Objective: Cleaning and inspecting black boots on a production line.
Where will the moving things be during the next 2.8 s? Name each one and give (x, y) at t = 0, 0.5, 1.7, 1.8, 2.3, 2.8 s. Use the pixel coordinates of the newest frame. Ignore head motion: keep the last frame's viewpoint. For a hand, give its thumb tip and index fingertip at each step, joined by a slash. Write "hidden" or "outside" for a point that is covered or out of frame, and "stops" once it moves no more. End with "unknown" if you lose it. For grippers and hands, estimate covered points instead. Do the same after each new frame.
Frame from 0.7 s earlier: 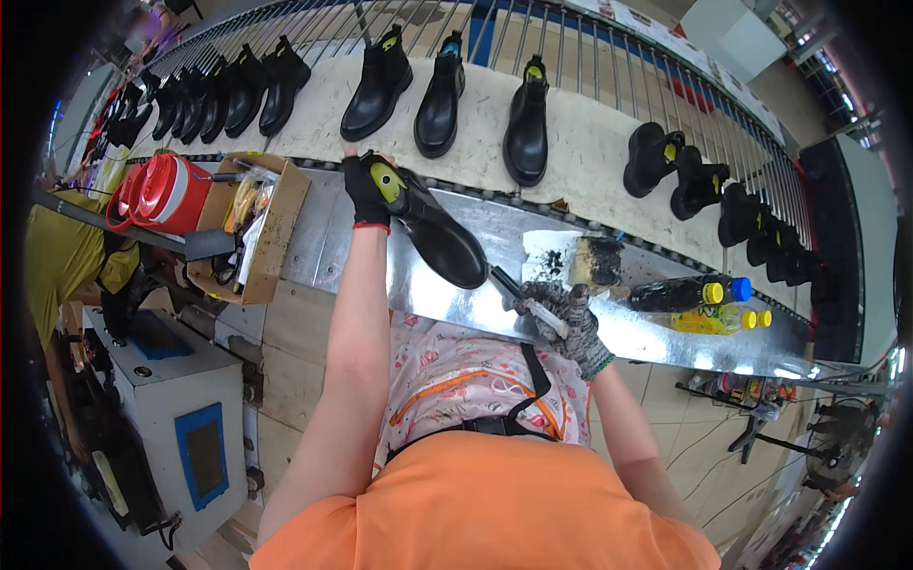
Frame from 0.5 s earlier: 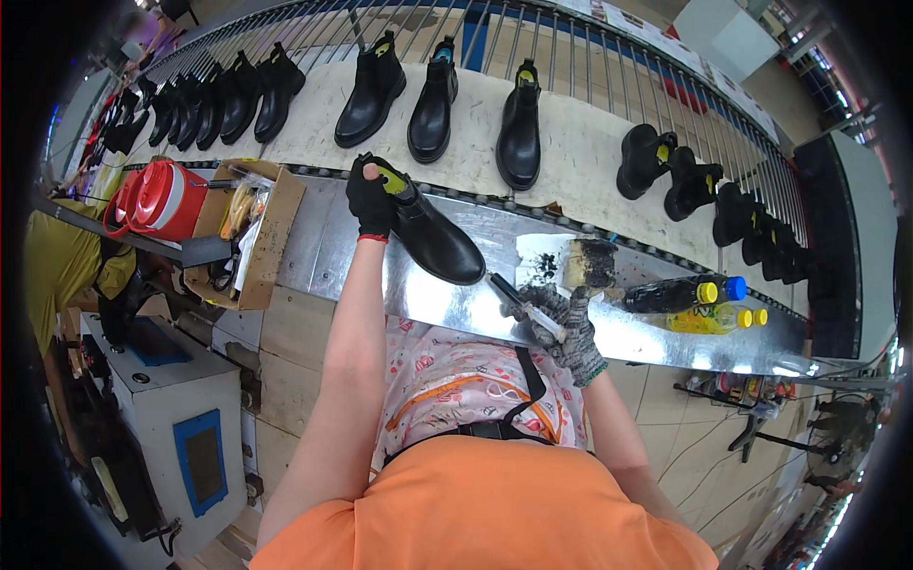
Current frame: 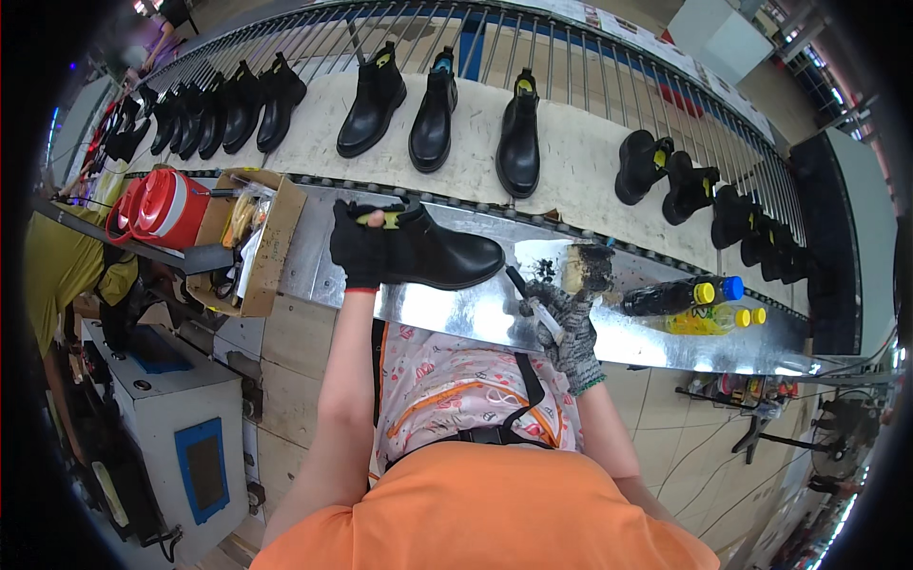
black ankle boot with yellow insole: (424, 249) (451, 276) (478, 270) (476, 269) (500, 238) (584, 141)
thin black-and-silver hand tool: (534, 302) (532, 298) (546, 347) (545, 344) (583, 308) (569, 314)
left hand: (382, 206)/(351, 204) (427, 292)/(380, 268) (459, 295)/(455, 275) (454, 289)/(453, 271) (472, 259)/(470, 236) (592, 149)/(567, 116)
right hand: (579, 283)/(532, 289) (569, 284)/(530, 288) (560, 385)/(551, 360) (555, 389)/(550, 358) (572, 335)/(577, 317) (551, 327)/(559, 312)

